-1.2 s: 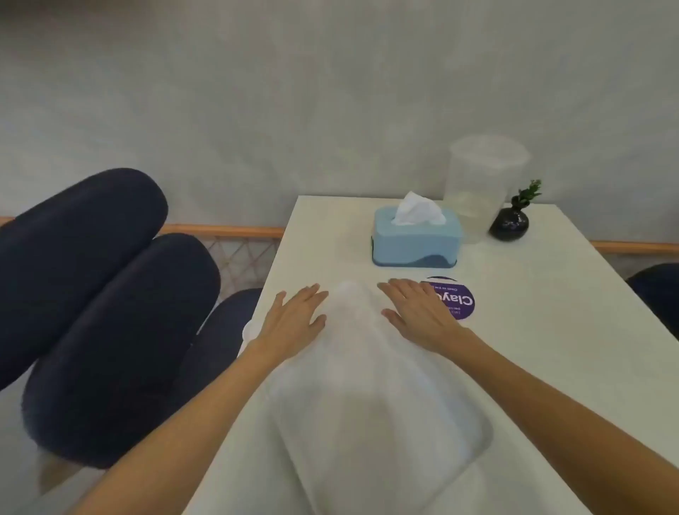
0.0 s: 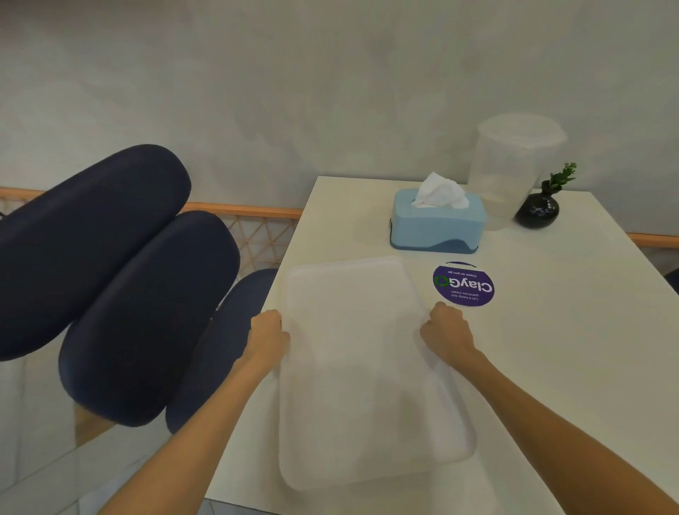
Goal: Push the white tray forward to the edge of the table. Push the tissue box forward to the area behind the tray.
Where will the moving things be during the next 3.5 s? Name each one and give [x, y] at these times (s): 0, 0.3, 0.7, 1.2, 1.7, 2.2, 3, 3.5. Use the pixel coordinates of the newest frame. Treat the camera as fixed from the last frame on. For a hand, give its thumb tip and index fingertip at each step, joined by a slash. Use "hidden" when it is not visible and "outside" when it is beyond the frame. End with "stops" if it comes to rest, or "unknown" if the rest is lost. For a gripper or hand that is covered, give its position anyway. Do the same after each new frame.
white plastic tray: [363, 361] [338, 342] [338, 332] [352, 332] [352, 335] [340, 349] stops
light blue tissue box: [438, 219] [438, 219] [438, 219] [438, 219] [438, 219] [438, 219] [408, 202] [355, 191]
left hand: [280, 333]/[280, 334] [263, 313]/[263, 318] [266, 291]/[270, 295] [275, 288]/[275, 287] [278, 286]/[278, 275] [395, 202]/[382, 205] [380, 192]/[376, 193] [331, 179]/[328, 183]
right hand: [433, 324]/[433, 323] [413, 314]/[413, 312] [401, 309]/[407, 300] [404, 312]/[415, 301] [413, 310]/[419, 308] [481, 227]/[497, 226] [436, 198]/[449, 198] [378, 183]/[388, 186]

